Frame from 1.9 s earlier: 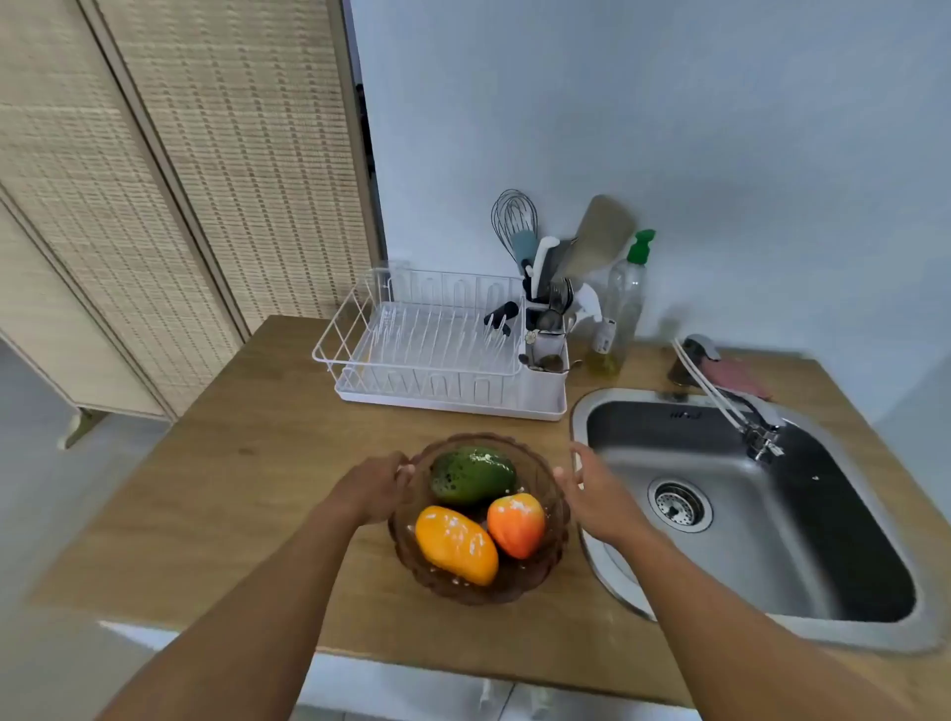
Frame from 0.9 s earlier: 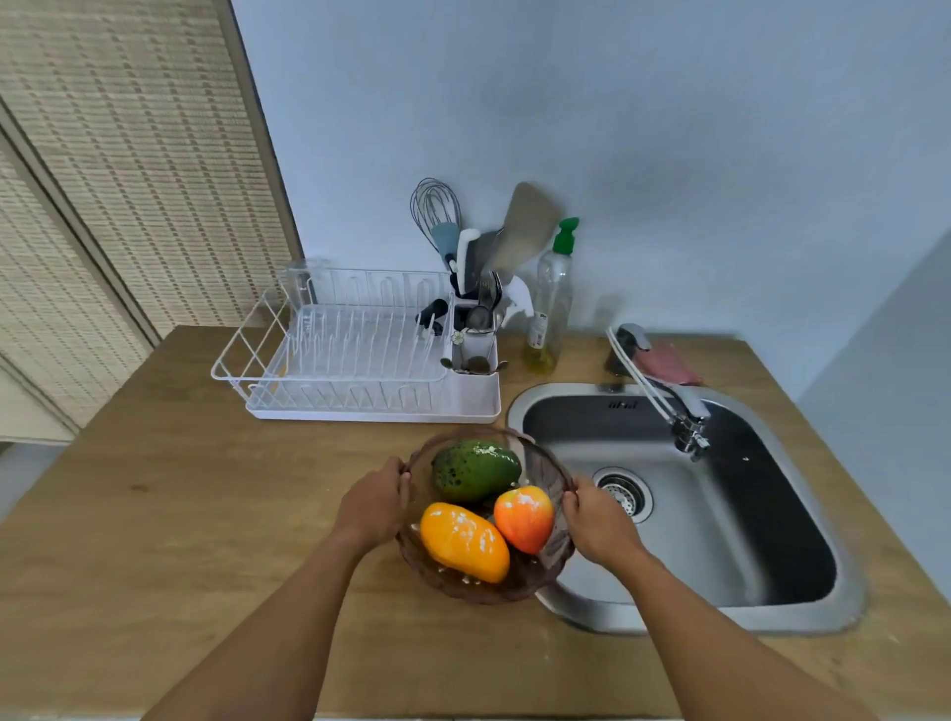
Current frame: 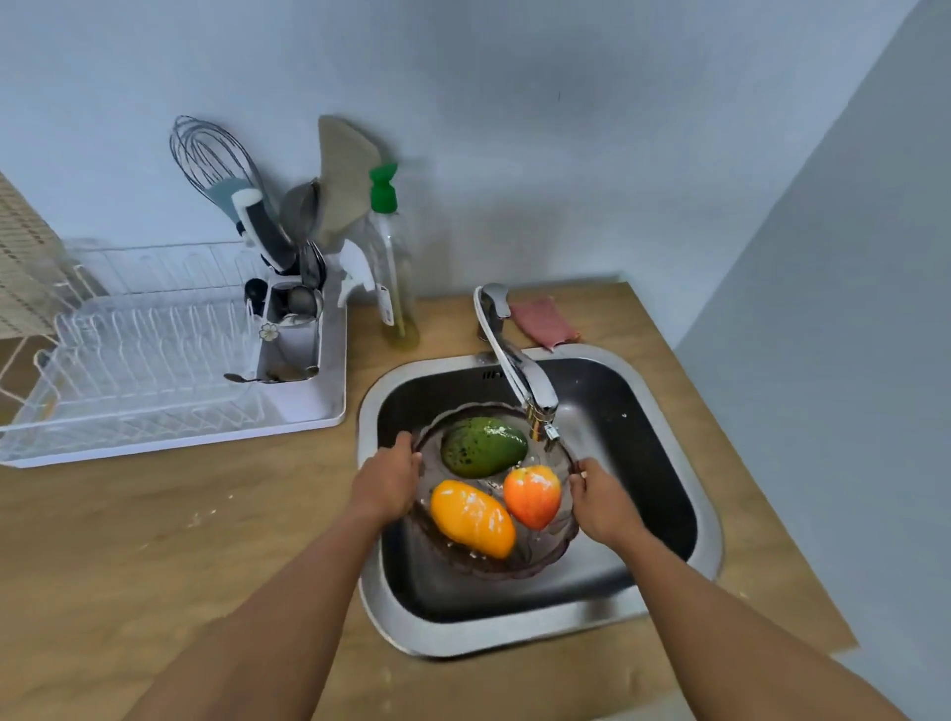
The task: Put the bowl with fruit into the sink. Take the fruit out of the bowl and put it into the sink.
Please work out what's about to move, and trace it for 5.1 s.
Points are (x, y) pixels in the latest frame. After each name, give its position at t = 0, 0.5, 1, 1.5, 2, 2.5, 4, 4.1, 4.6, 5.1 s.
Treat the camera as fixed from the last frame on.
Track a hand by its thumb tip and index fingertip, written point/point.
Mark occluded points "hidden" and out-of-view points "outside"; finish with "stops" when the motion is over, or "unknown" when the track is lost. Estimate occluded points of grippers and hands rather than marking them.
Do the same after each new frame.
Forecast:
brown glass bowl: (493, 489) (527, 492) (525, 502) (525, 507) stops
green avocado: (483, 447) (511, 456) (509, 466) (510, 473) (502, 475) (502, 473) (567, 431) stops
yellow mango: (473, 519) (519, 514) (522, 522) (516, 525) (516, 525) (516, 525) (516, 525) (516, 525) (516, 536) (510, 533)
red-orange round fruit: (532, 497) (566, 487) (567, 492) (560, 501) stops
left hand: (419, 450)/(412, 453) (458, 470)/(447, 471) (456, 482)/(450, 485) (458, 492)/(449, 492) (456, 492)/(448, 492) (454, 490)/(447, 490) (446, 491)/(437, 492) (447, 490)/(438, 491) (511, 535)/(491, 484) (502, 555)/(497, 506)
right hand: (573, 472)/(570, 476) (596, 465)/(595, 467) (590, 476)/(587, 475) (577, 461)/(585, 451) (519, 496)/(508, 437) (511, 500)/(511, 439) (574, 459)/(599, 414) (578, 463)/(604, 421) (581, 489)/(581, 496) (579, 495)/(582, 496)

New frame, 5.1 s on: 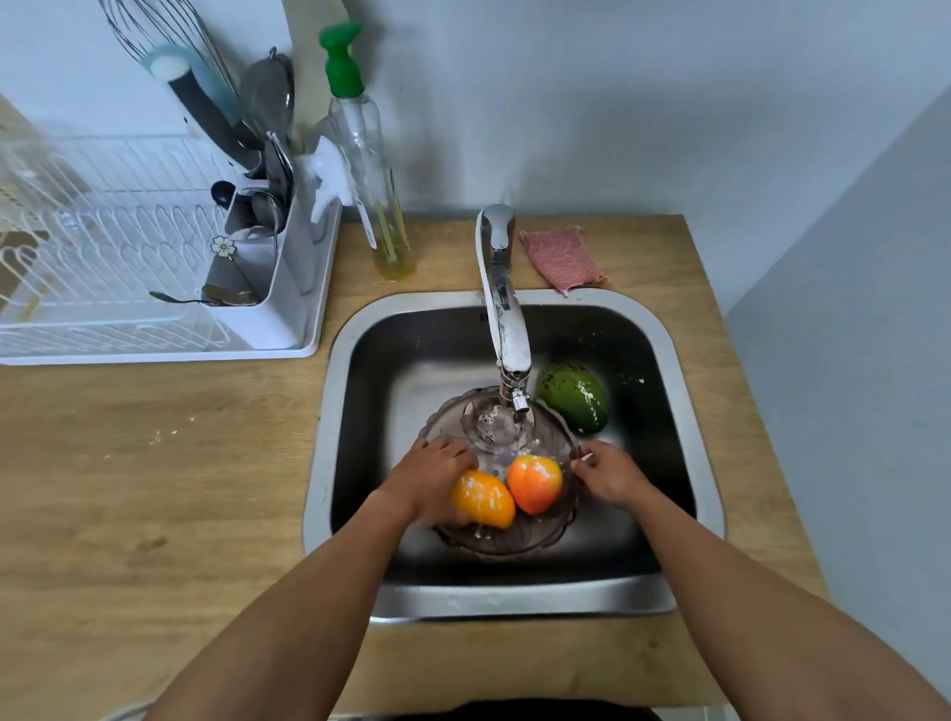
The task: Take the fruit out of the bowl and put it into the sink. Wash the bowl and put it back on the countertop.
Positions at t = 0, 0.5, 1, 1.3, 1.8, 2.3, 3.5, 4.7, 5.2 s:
brown glass bowl: (498, 473) (497, 474) (497, 472) (495, 474) (495, 479) (488, 479) (482, 430) (507, 430) (500, 432)
yellow mango: (480, 498) (438, 374) (436, 377) (433, 376) (427, 386) stops
red-orange round fruit: (535, 483) (535, 483) (535, 483) (535, 483) (531, 488) (543, 462) (577, 515) (567, 518) (567, 518)
left hand: (471, 518)/(477, 464) (445, 397)/(413, 367) (443, 399)/(412, 372) (441, 390)/(402, 363) (431, 451)/(412, 433) (416, 471)/(415, 465) (404, 425)/(411, 418) (418, 410)/(427, 413) (418, 412)/(424, 413)
right hand: (573, 465)/(575, 467) (574, 459)/(572, 457) (573, 460)/(569, 462) (571, 449)/(572, 450) (527, 497)/(546, 441) (531, 485)/(559, 421) (589, 511)/(604, 453) (501, 231)/(496, 251) (561, 359)/(552, 376)

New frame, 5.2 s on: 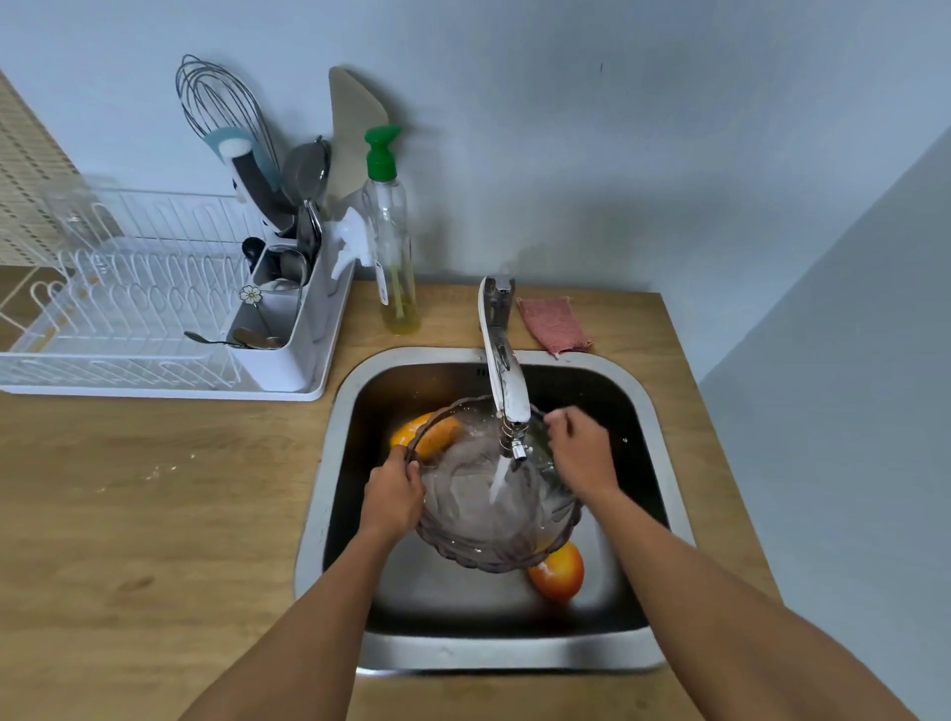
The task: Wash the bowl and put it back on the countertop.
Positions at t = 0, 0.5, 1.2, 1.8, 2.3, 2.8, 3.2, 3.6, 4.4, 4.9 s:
brown glass bowl: (493, 483) (499, 486) (471, 486) (502, 470) (540, 443) (480, 468) (481, 489) (514, 491) (465, 479) (511, 466)
left hand: (415, 460)/(420, 462) (419, 453)/(424, 456) (396, 448)/(398, 447) (423, 452)/(429, 449) (474, 485)/(476, 473) (405, 450)/(414, 433) (395, 478)/(414, 472) (441, 496)/(452, 483) (401, 439)/(401, 428) (422, 465)/(432, 484)
right hand: (553, 415)/(543, 431) (476, 479)/(483, 459) (507, 505)/(520, 525) (576, 465)/(568, 477) (617, 442)/(606, 449) (542, 493)/(551, 480) (553, 475)/(550, 474) (589, 462)/(586, 451) (535, 501)/(537, 489) (594, 454)/(591, 461)

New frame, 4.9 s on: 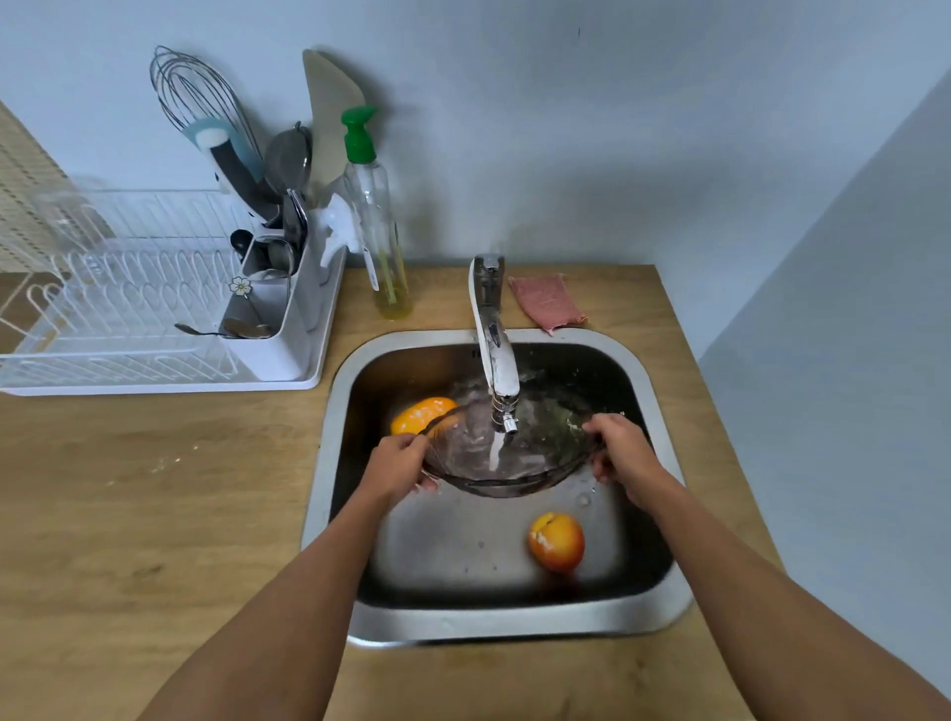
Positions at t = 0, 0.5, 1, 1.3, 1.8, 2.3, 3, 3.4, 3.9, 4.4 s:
brown glass bowl: (507, 443) (512, 450) (455, 444) (439, 442) (438, 415) (434, 398) (390, 387) (371, 405) (370, 456) (351, 451)
left hand: (419, 447)/(430, 465) (435, 453)/(438, 436) (392, 424)/(408, 408) (371, 413)/(389, 408) (387, 401)/(387, 352) (386, 408)/(384, 348) (332, 402)/(321, 340) (305, 424)/(283, 368) (346, 470)/(306, 409) (272, 492)/(261, 429)
right hand: (589, 427)/(586, 434) (596, 453)/(586, 437) (525, 496)/(518, 487) (506, 496)/(497, 495) (522, 468)/(510, 475) (540, 445)/(528, 456) (493, 506)/(485, 527) (408, 472)/(394, 479) (429, 529)/(410, 530) (425, 515)/(417, 511)

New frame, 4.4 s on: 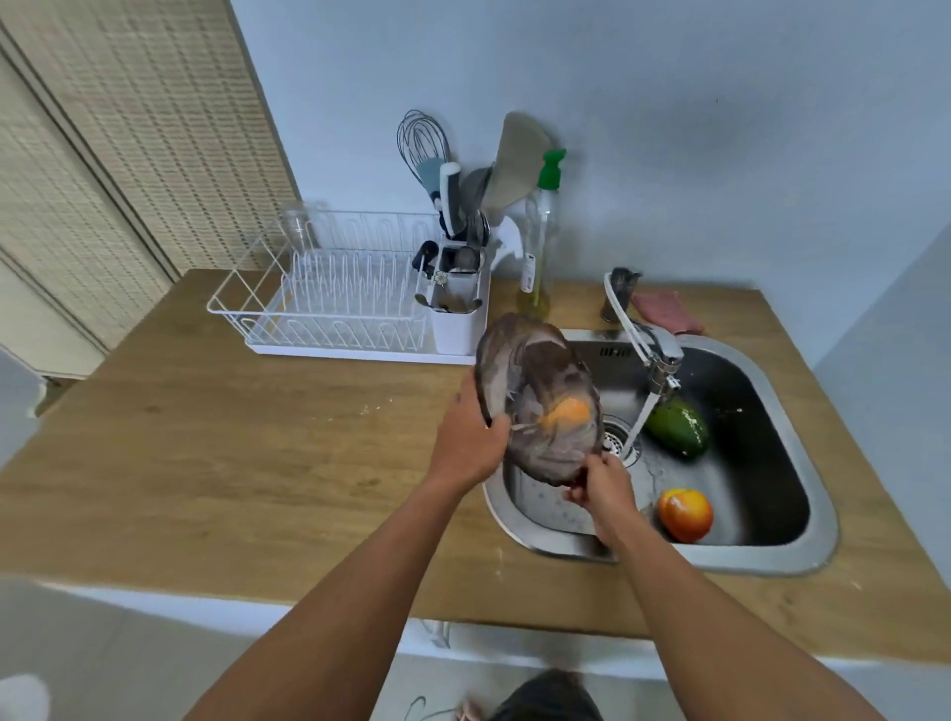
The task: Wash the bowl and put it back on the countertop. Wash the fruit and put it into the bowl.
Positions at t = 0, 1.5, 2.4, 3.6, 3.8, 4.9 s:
brown glass bowl: (538, 398) (367, 441) stops
red-orange round fruit: (685, 514) (685, 514) (674, 495) (634, 453) (633, 451) (639, 444)
left hand: (505, 407)/(491, 366) (514, 413)/(510, 417) (596, 454)/(586, 439) (629, 424)/(627, 447) (612, 406)/(627, 447) (613, 412)/(646, 459)
right hand: (586, 463)/(578, 460) (568, 429)/(559, 452) (662, 508)/(675, 478) (640, 445)/(629, 440) (636, 436)/(625, 439) (637, 427)/(631, 433)

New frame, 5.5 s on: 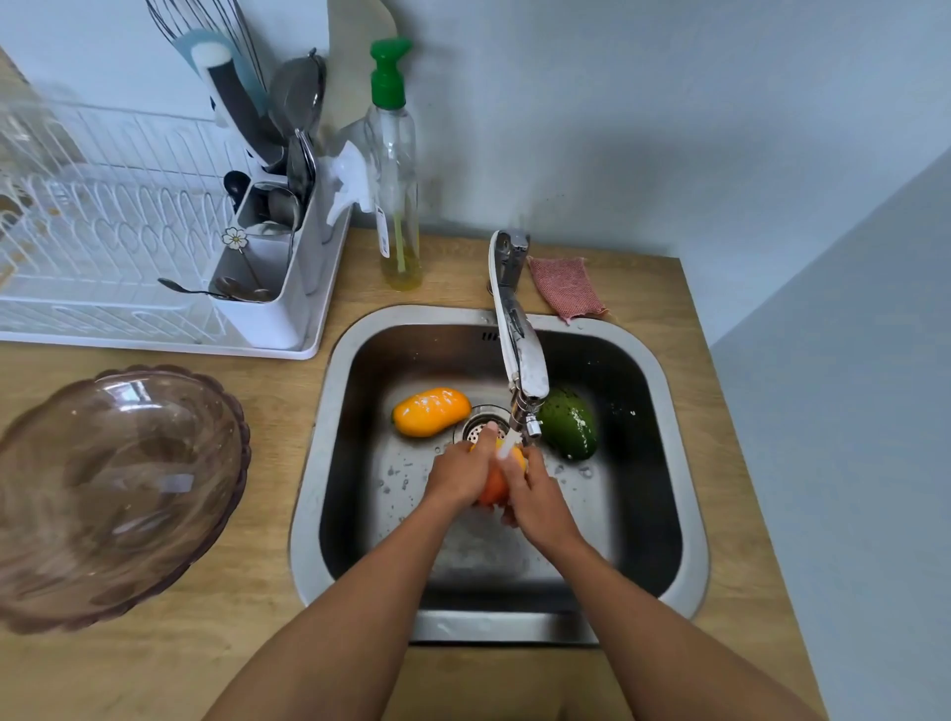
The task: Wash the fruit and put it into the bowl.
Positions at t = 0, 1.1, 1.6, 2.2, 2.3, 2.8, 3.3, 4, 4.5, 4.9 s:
red-orange round fruit: (498, 474) (501, 471) (513, 463) (461, 479) (447, 484) (411, 478) (394, 469) (372, 490) (366, 486) (376, 493)
left hand: (492, 416)/(495, 457) (511, 483)/(493, 447) (496, 428)/(503, 480) (460, 444)/(458, 487) (439, 435)/(433, 500) (404, 443)/(415, 468) (388, 432)/(400, 444) (389, 453)/(391, 466) (371, 457)/(386, 467) (381, 462)/(388, 457)
right hand: (503, 453)/(504, 453) (521, 458)/(502, 468) (533, 454)/(526, 447) (467, 490)/(485, 462) (455, 480)/(474, 455) (410, 483)/(438, 433) (415, 467)/(448, 418) (378, 495)/(410, 422) (406, 467)/(413, 448) (413, 461)/(420, 451)

